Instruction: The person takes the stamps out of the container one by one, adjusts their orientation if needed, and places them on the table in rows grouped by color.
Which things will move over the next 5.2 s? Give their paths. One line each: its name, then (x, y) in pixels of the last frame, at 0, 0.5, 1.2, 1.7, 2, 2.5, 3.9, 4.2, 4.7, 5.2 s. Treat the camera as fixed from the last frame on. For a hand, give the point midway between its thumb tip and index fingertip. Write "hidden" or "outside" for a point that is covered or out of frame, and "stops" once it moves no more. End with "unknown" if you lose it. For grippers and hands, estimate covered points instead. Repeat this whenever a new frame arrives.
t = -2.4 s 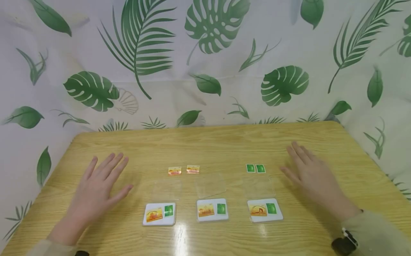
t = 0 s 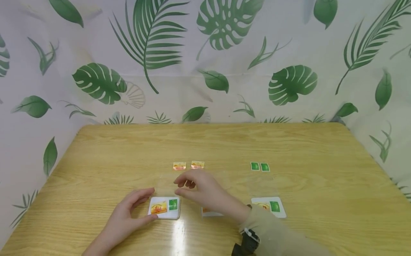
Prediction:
yellow-orange stamp: (159, 208) (159, 208) (157, 208) (156, 208) (156, 208) (157, 205) (162, 167) stops
right hand: (185, 183) (172, 192) (170, 200) (170, 202) (169, 201) (170, 196) (175, 163) (174, 163) (174, 163) (172, 175)

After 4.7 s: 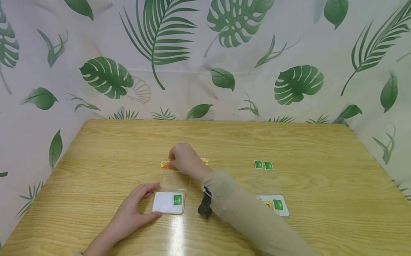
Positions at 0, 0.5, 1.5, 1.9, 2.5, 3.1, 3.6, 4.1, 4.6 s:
green stamp: (177, 200) (177, 200) (177, 200) (177, 200) (178, 200) (177, 202) (177, 202) (183, 197) (198, 188)
right hand: (179, 160) (177, 171) (184, 194) (185, 195) (185, 196) (184, 198) (185, 197) (190, 193) (204, 185)

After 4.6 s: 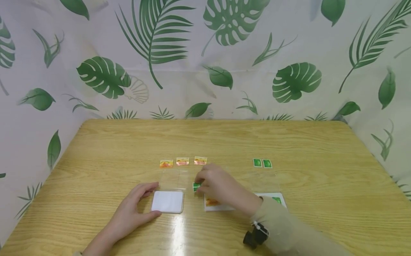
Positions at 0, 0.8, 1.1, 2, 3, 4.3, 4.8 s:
green stamp: (196, 187) (229, 171) (240, 169) (267, 163) (277, 163) stops
right hand: (203, 184) (233, 169) (242, 167) (267, 160) (277, 160) (276, 160) (272, 157)

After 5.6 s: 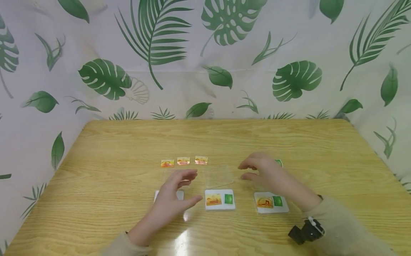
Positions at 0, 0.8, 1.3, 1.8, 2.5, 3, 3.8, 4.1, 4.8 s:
yellow-orange stamp: (214, 199) (214, 199) (214, 199) (213, 200) (216, 198) (220, 184) (216, 161) stops
left hand: (206, 180) (218, 189) stops
right hand: (244, 170) (223, 189) (220, 193) (219, 194) (222, 192) (226, 181) (223, 158) stops

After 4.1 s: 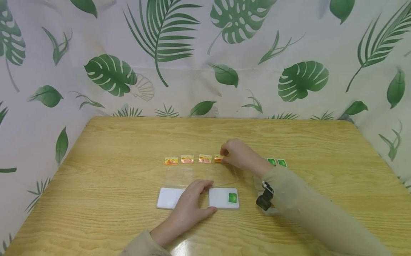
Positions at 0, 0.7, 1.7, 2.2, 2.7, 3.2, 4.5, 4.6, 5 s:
green stamp: (232, 198) (232, 198) (232, 198) (232, 198) (232, 197) (232, 197) (259, 176) (263, 174) (277, 169)
right hand: (226, 156) (226, 157) (234, 171) (235, 188) (235, 194) (236, 193) (260, 174) (264, 172) (276, 166)

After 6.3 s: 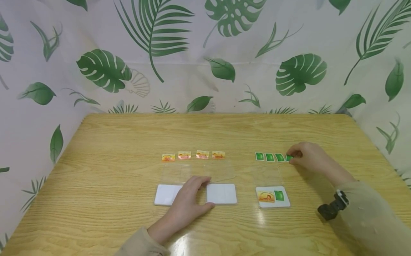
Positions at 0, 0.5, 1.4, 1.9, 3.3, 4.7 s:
left hand: (218, 185) (218, 185) (219, 185) (220, 183) (266, 187) (264, 190)
right hand: (287, 155) (288, 154) (289, 153) (291, 156) (274, 181) (270, 193)

